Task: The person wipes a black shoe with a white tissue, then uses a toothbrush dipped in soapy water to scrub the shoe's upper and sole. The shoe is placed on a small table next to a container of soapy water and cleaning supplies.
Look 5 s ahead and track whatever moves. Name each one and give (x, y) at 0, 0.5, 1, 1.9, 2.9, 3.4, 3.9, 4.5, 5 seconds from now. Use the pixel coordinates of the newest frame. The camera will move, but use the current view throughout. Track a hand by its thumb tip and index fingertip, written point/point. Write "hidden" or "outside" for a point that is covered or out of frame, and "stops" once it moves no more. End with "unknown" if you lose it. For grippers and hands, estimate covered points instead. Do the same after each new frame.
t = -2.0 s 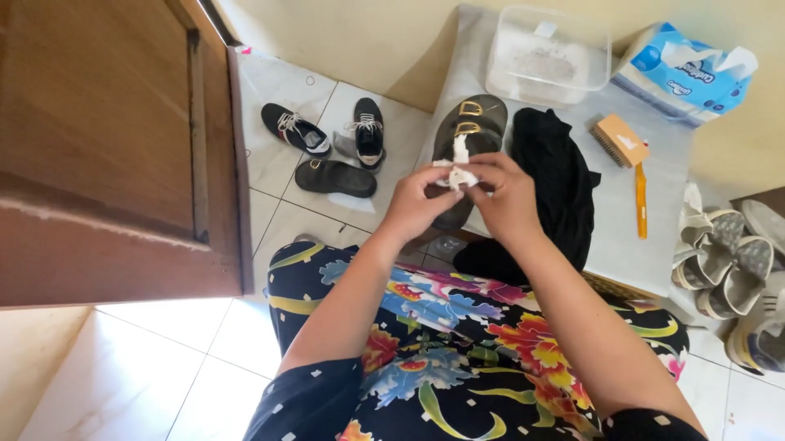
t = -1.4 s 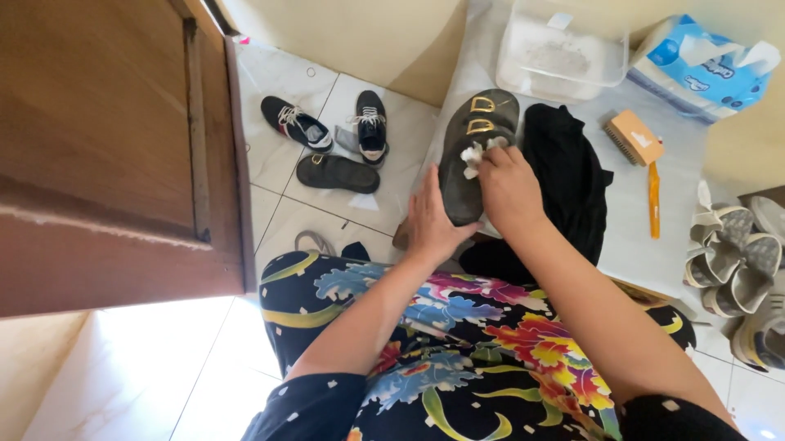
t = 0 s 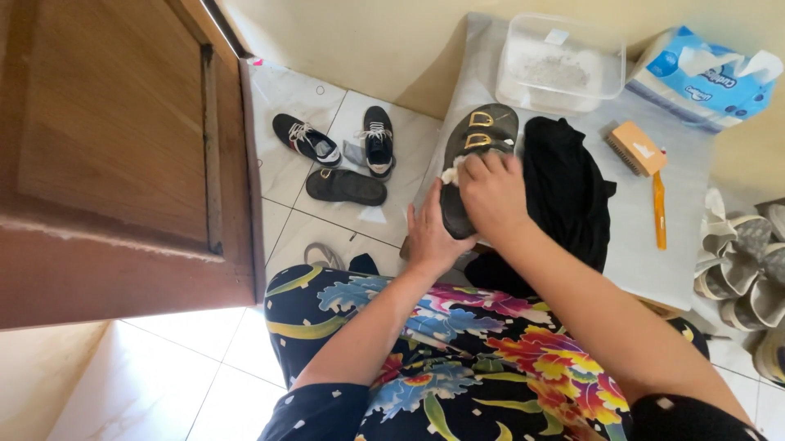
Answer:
crumpled white tissue: (453, 174) (460, 176) (468, 177) (445, 172) (450, 158) (451, 154) (451, 181) (464, 163) (444, 196)
left hand: (479, 236)/(438, 180) (476, 236)/(439, 179) (475, 239)/(441, 183) (462, 222)/(423, 174) stops
right hand: (464, 176)/(463, 174) (484, 176)/(486, 181) (481, 192)/(480, 195) (460, 230)/(460, 190) (460, 168)/(456, 149) (466, 162)/(457, 157) (468, 195)/(468, 194) (475, 179)/(475, 156) (460, 204)/(453, 205)

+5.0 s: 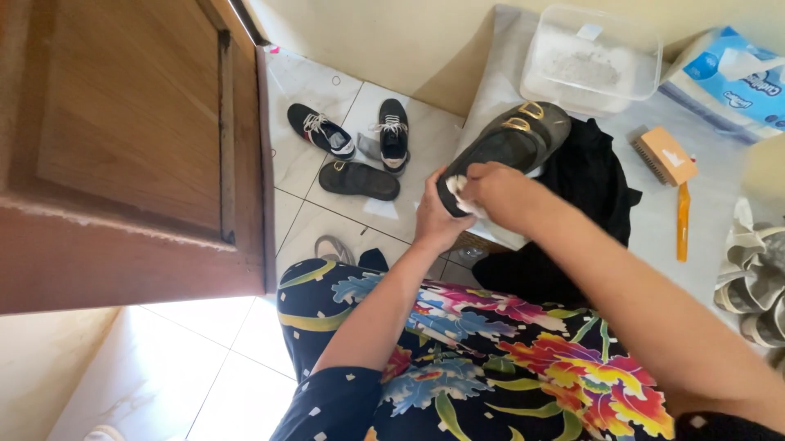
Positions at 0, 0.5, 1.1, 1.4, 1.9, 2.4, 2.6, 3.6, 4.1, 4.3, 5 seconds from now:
black sandal with two gold buckles: (504, 153) (504, 152) (505, 153) (506, 153) (505, 152) (503, 152) (503, 152) (475, 138) (392, 134) (381, 147) (381, 129)
crumpled white tissue: (460, 191) (464, 192) (459, 193) (471, 200) (466, 195) (476, 163) (443, 182) (581, 211) (500, 173) (432, 127) (440, 105)
left hand: (476, 215)/(443, 167) (479, 217)/(443, 168) (477, 218)/(445, 168) (478, 217)/(447, 166) (481, 214)/(445, 169) (404, 179)/(410, 183) (417, 170)/(409, 147) (518, 135)/(496, 132) (378, 104)/(384, 119) (353, 128)/(365, 127) (400, 131)/(382, 136)
right hand: (477, 200)/(469, 201) (478, 197)/(471, 198) (466, 190)/(461, 190) (479, 198)/(464, 195) (484, 195)/(472, 198) (472, 188)/(477, 157) (460, 191)/(451, 181) (581, 217)/(588, 203) (500, 191)/(501, 169) (445, 151)/(435, 132) (461, 116)/(457, 112)

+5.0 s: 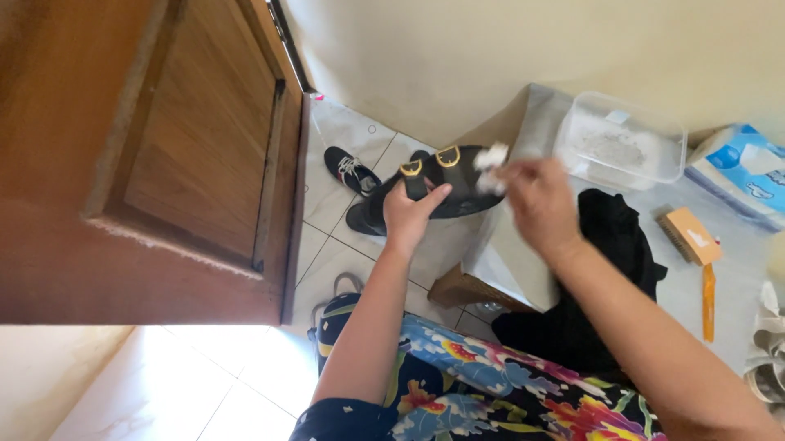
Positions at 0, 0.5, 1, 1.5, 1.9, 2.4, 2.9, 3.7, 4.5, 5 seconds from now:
black sandal with two gold buckles: (432, 184) (415, 179) (407, 179) (392, 172) (386, 175) (389, 184) (401, 186) (411, 193) (431, 222) (483, 201)
crumpled white tissue: (491, 169) (478, 190) (472, 174) (468, 175) (458, 179) (470, 185) (460, 182) (464, 191) (460, 254) (503, 204)
left hand: (449, 187)/(431, 189) (452, 195)/(436, 165) (440, 198)/(424, 166) (426, 197)/(412, 160) (420, 200)/(408, 162) (420, 200)/(405, 168) (430, 206)/(419, 172) (438, 209)/(426, 182) (449, 200)/(434, 210) (443, 198)/(414, 152)
right hand: (510, 180)/(506, 177) (483, 203)/(482, 201) (478, 179)/(477, 174) (482, 176)/(472, 170) (472, 184)/(464, 181) (479, 181)/(475, 174) (469, 183)/(464, 177) (469, 193)/(470, 196) (460, 241)/(451, 237) (512, 203)/(515, 201)

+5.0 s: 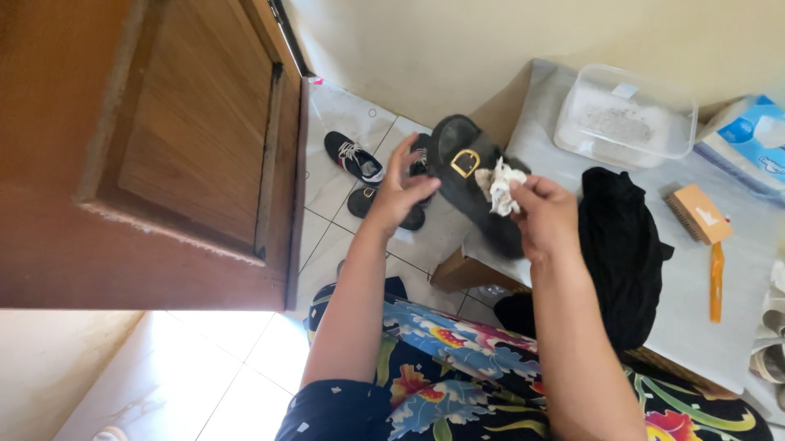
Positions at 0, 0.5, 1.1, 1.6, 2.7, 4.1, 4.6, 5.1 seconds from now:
black sandal with two gold buckles: (480, 184) (506, 222) (504, 227) (507, 233) (511, 238) (506, 227) (419, 155) (349, 151)
crumpled white tissue: (500, 186) (536, 211) (534, 230) (485, 182) (485, 180) (505, 198) (493, 187) (417, 240)
left hand: (438, 182)/(409, 135) (465, 221)/(456, 189) (456, 203)/(452, 169) (456, 205)/(452, 180) (465, 201)/(454, 186) (466, 193)/(449, 189) (378, 161)/(360, 154) (337, 161)/(320, 141)
right hand: (510, 186)/(513, 183) (549, 211)/(549, 202) (541, 262)/(522, 255) (495, 226)/(502, 232) (510, 232)/(502, 219) (546, 243)/(516, 230) (522, 231)/(488, 198) (503, 234)/(488, 208)

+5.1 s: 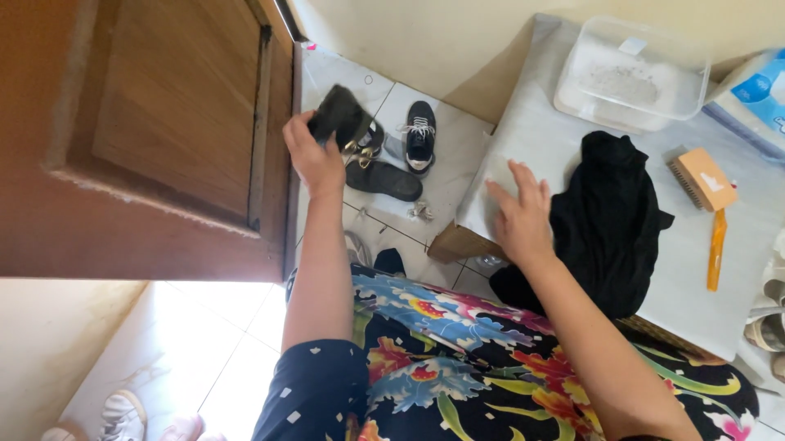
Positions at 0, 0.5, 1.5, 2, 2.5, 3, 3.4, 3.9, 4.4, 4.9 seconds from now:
black sandal with two gold buckles: (342, 124) (351, 101) (279, 222) (307, 208) (315, 174) (353, 127) (437, 131) (440, 124) (444, 111) (441, 88)
black cloth: (606, 230) (606, 230) (606, 230) (606, 230) (606, 230) (569, 218) (519, 296) (549, 232) (408, 250) (463, 212)
left hand: (330, 135)/(311, 113) (316, 124)/(287, 120) (257, 226)/(257, 204) (285, 219)/(261, 206) (292, 191)/(271, 189) (277, 140)/(295, 154) (352, 145)/(373, 161) (361, 143)/(383, 166) (350, 133)/(377, 151) (343, 126)/(375, 131)
right hand: (504, 212)/(489, 184) (511, 203)/(512, 180) (512, 197)/(509, 183) (517, 201)/(513, 187) (523, 204)/(518, 187) (551, 225)/(554, 201) (560, 329)/(540, 315) (510, 215)/(536, 184) (421, 271)/(414, 275) (452, 239)/(442, 209)

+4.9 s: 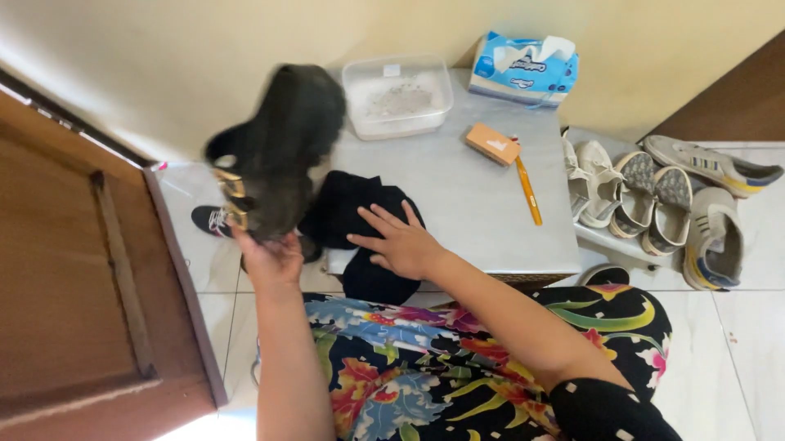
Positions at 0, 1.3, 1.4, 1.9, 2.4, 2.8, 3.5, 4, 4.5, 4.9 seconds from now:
black sandal with two gold buckles: (280, 153) (425, 187) stops
black cloth: (365, 233) (358, 243) (360, 245) (359, 245) (345, 240) stops
orange toothbrush: (526, 186) (539, 198) (561, 193) (460, 108) (392, 113) (396, 117) (394, 121) (411, 98) (432, 105) (452, 139)
left hand: (227, 215)/(260, 205) (375, 217)/(370, 220) (380, 217)/(369, 218) (386, 216)/(365, 193) (389, 231)/(376, 205) (389, 230)/(375, 203) (391, 231)/(375, 202) (388, 231)/(373, 202) (391, 247)/(370, 212) (289, 312)/(272, 285)
right hand: (373, 259)/(352, 238) (559, 233)/(561, 217) (590, 230)/(587, 212) (511, 129)/(493, 112) (423, 111)/(418, 109) (432, 116)/(426, 115) (434, 119)/(426, 116) (453, 112)/(439, 104) (468, 116)/(462, 107) (489, 159)/(480, 144)

